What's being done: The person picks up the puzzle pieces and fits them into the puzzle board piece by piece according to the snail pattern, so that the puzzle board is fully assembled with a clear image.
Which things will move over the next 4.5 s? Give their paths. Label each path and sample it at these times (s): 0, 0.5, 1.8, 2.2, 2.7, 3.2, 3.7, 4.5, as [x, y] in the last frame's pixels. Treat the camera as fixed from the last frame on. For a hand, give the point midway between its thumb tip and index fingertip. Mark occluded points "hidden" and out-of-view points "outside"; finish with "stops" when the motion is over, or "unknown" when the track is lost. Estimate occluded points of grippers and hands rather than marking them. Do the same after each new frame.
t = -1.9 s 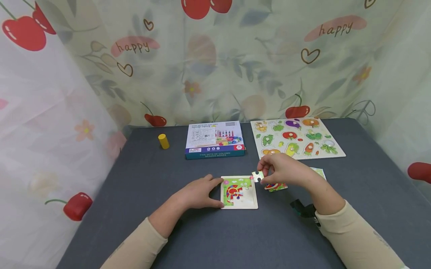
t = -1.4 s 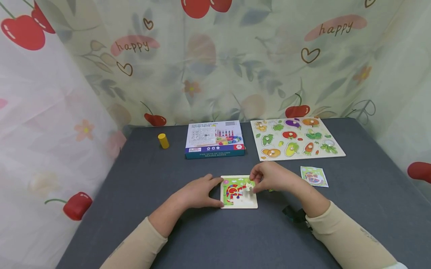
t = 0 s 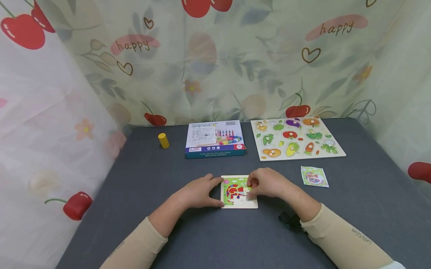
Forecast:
right hand: [247, 190] [246, 189] [244, 188] [243, 191] [244, 190] [245, 182] [255, 170] [271, 181]

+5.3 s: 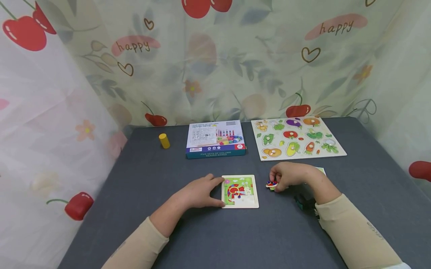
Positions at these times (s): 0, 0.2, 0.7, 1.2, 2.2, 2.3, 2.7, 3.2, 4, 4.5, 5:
red and blue snail-shell puzzle piece: [272, 184] [272, 181] [279, 168] [276, 164] [249, 185] [247, 188] [242, 194] [239, 198] stops
right hand: [272, 186] [273, 183] [279, 171] [274, 168] [248, 186] [246, 189] [240, 196] [237, 200] [236, 198] [238, 193] [247, 180]

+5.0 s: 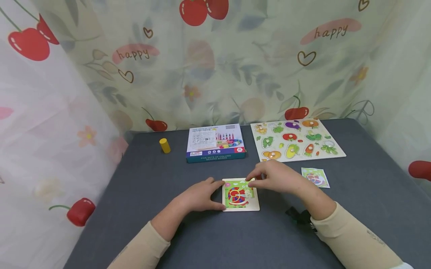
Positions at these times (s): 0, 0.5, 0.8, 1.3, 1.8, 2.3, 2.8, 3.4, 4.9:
green and red corner puzzle piece: [282, 185] [282, 185] [282, 185] [282, 185] [282, 186] [284, 187] [279, 176] [270, 174] [251, 200]
right hand: [247, 183] [265, 173] [274, 172] [280, 179] [279, 182] [278, 178] [273, 169] [265, 168] [248, 194]

